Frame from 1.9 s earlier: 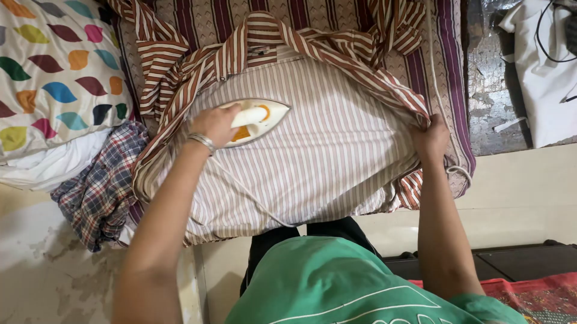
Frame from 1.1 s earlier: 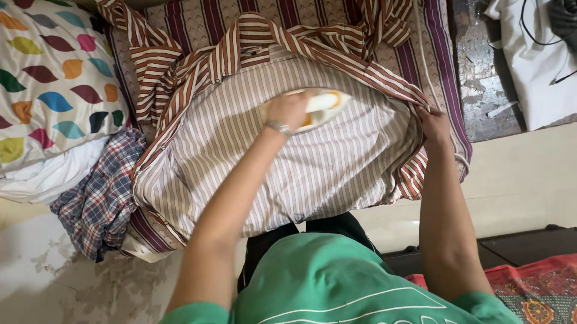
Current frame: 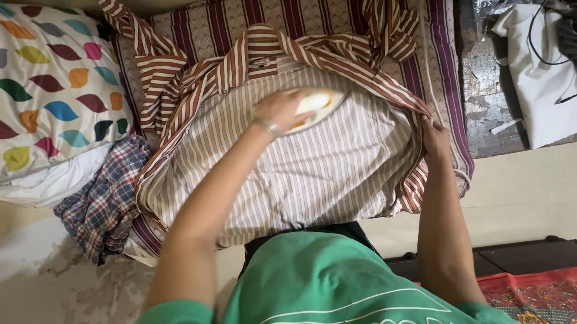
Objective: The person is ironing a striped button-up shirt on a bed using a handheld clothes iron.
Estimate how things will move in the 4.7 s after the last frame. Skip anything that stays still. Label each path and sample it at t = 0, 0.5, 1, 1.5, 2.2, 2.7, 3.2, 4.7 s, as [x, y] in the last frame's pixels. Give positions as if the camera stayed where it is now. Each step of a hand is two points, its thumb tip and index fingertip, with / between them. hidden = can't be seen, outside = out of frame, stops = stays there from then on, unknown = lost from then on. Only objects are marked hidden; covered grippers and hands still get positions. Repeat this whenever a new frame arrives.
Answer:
white and orange clothes iron: [302, 110] [272, 129] [349, 121] [277, 117] [301, 106] [301, 106] [301, 106] [292, 195]
brown and white striped shirt: [284, 142] [284, 145] [281, 146] [281, 142] [292, 137] [292, 139] [305, 140] [304, 134]
left hand: [313, 113]/[312, 92] [283, 137]/[277, 116] [362, 130]/[356, 112] [288, 117]/[271, 112] [215, 241]/[211, 242] [229, 238]/[231, 239] [231, 244]/[227, 250] [185, 142]/[176, 140]
right hand: [425, 117]/[420, 123] [423, 115]/[420, 122] [424, 117]/[420, 123] [414, 122]/[425, 123] [394, 201]/[402, 203] [375, 216]/[375, 221] [373, 229]/[378, 239] [272, 212]/[288, 210]

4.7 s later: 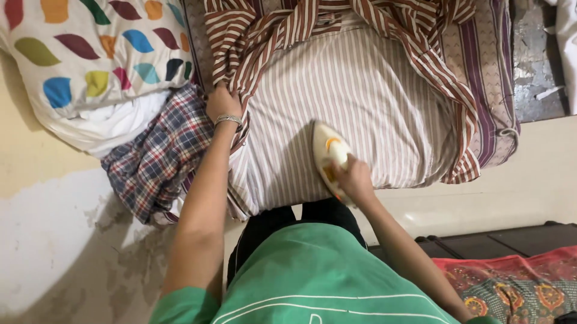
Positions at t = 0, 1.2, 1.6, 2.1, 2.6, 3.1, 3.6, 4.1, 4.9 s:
white and orange clothes iron: [333, 160] [314, 67] [323, 152] [468, 199] [506, 91] [512, 75] [556, 89] [527, 80] [512, 55]
left hand: [237, 91]/[226, 90] [282, 166]/[274, 138] [293, 130]/[287, 109] [355, 130]/[357, 102] [351, 131]/[346, 106] [349, 141]/[341, 121] [506, 41]/[517, 32] outside [298, 141]/[295, 135]
right hand: [330, 163]/[342, 164] [314, 58]/[330, 64] [326, 151]/[340, 149] [481, 193]/[488, 195] [526, 75]/[535, 86] [536, 42]/[528, 59] [560, 85]/[570, 68] [535, 59]/[533, 60] [527, 102]/[539, 100]

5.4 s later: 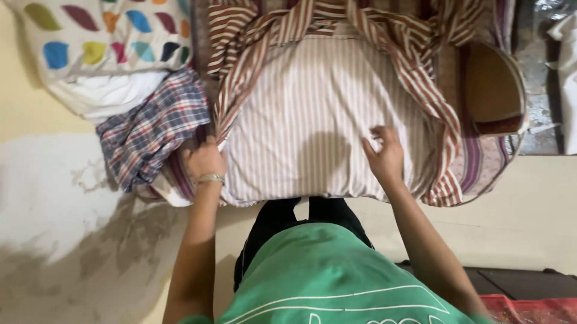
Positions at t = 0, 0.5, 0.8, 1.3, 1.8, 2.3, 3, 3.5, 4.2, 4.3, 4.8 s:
brown and white striped shirt: [329, 103] [329, 101] [333, 98] [339, 109] [335, 97] [347, 114] [347, 149] [348, 153] [343, 126] [342, 125] [335, 112]
left hand: [222, 152]/[211, 144] [261, 182]/[259, 182] [291, 207]/[292, 198] [339, 207]/[336, 210] [231, 40]/[231, 8] [227, 30]/[221, 36] [276, 203]/[267, 203] [257, 199]/[251, 203] [251, 205]/[238, 195] [248, 200]/[236, 190] [330, 95]/[331, 92]
right hand: [364, 137]/[373, 129] [304, 24]/[307, 29] outside [340, 13]/outside [335, 150]/[346, 144] [338, 193]/[349, 198] [342, 205]/[353, 211] [345, 205]/[351, 209] [330, 214]/[338, 210] [335, 214]/[347, 210] [412, 167]/[430, 162]

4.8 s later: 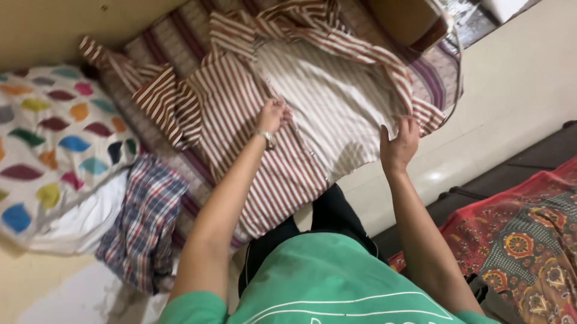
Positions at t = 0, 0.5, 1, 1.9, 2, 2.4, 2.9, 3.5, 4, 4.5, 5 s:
brown and white striped shirt: [293, 117] [288, 89] [281, 90] [273, 97] [271, 100] [279, 96] [287, 103] [274, 105] [282, 111] [278, 118] [273, 100]
left hand: [281, 104]/[281, 102] [260, 5]/[252, 12] [226, 5]/[220, 0] [323, 146]/[315, 150] [320, 145]/[317, 145] [299, 138]/[285, 129] [333, 42]/[332, 36] [339, 12]/[348, 1] [312, 201]/[319, 188] [301, 171]/[300, 170] [292, 120]/[288, 112]
right hand: [382, 129]/[394, 117] [421, 102]/[425, 97] [362, 155]/[361, 142] [382, 149]/[369, 152] [380, 145]/[367, 147] [397, 150]/[389, 145] [408, 154]/[399, 147] [407, 153]/[401, 157] [364, 136]/[367, 139] [309, 164]/[310, 157] [310, 131]/[305, 115]

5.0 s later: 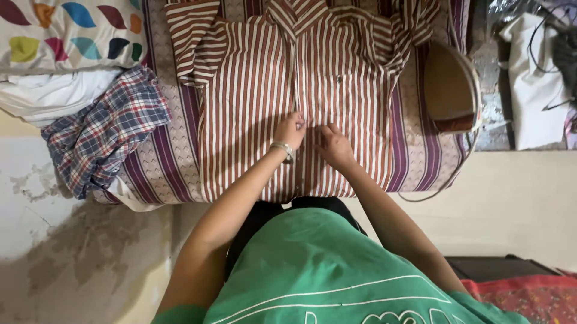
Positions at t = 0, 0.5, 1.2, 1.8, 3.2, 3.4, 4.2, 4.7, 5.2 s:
brown and white striped shirt: [298, 99] [295, 87] [300, 87] [298, 88] [297, 93] [297, 94] [297, 89] [296, 90] [295, 94]
left hand: [303, 125]/[303, 116] [280, 58]/[280, 44] [287, 38]/[283, 42] [295, 66]/[291, 65] [301, 70]/[298, 71] [301, 71]/[298, 72] [300, 65]/[294, 67] [287, 76]/[284, 77] [295, 134]/[296, 133]
right hand: [315, 146]/[319, 129] [307, 91]/[311, 80] [314, 43]/[318, 36] [311, 69]/[315, 60] [307, 70]/[307, 70] [308, 69]/[307, 70] [303, 68]/[305, 64] [315, 73]/[315, 70] [306, 125]/[309, 122]

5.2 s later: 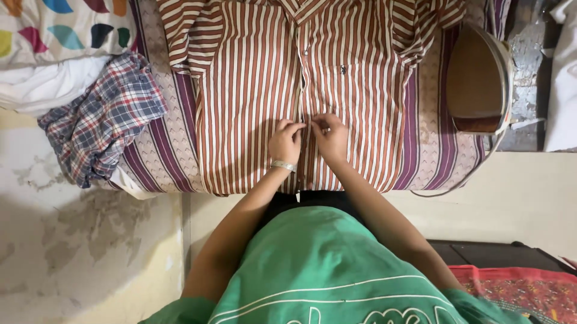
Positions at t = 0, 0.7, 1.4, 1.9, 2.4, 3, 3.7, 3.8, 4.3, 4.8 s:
brown and white striped shirt: [302, 86] [301, 98] [302, 93] [302, 92] [303, 89] [303, 90] [304, 91] [305, 91] [302, 93] [300, 113]
left hand: [300, 129]/[302, 128] [288, 123]/[293, 120] [298, 123]/[296, 122] [296, 126]/[295, 125] [298, 122]/[295, 122] [301, 121]/[301, 121] [300, 122]/[299, 118] [300, 122]/[300, 118] [297, 120]/[299, 123] [296, 163]/[297, 160]
right hand: [312, 123]/[316, 120] [309, 121]/[316, 122] [310, 125]/[311, 122] [308, 127]/[309, 123] [309, 125]/[310, 122] [310, 124]/[311, 120] [305, 126]/[307, 124] [306, 126]/[308, 123] [306, 124]/[306, 123] [320, 156]/[321, 153]

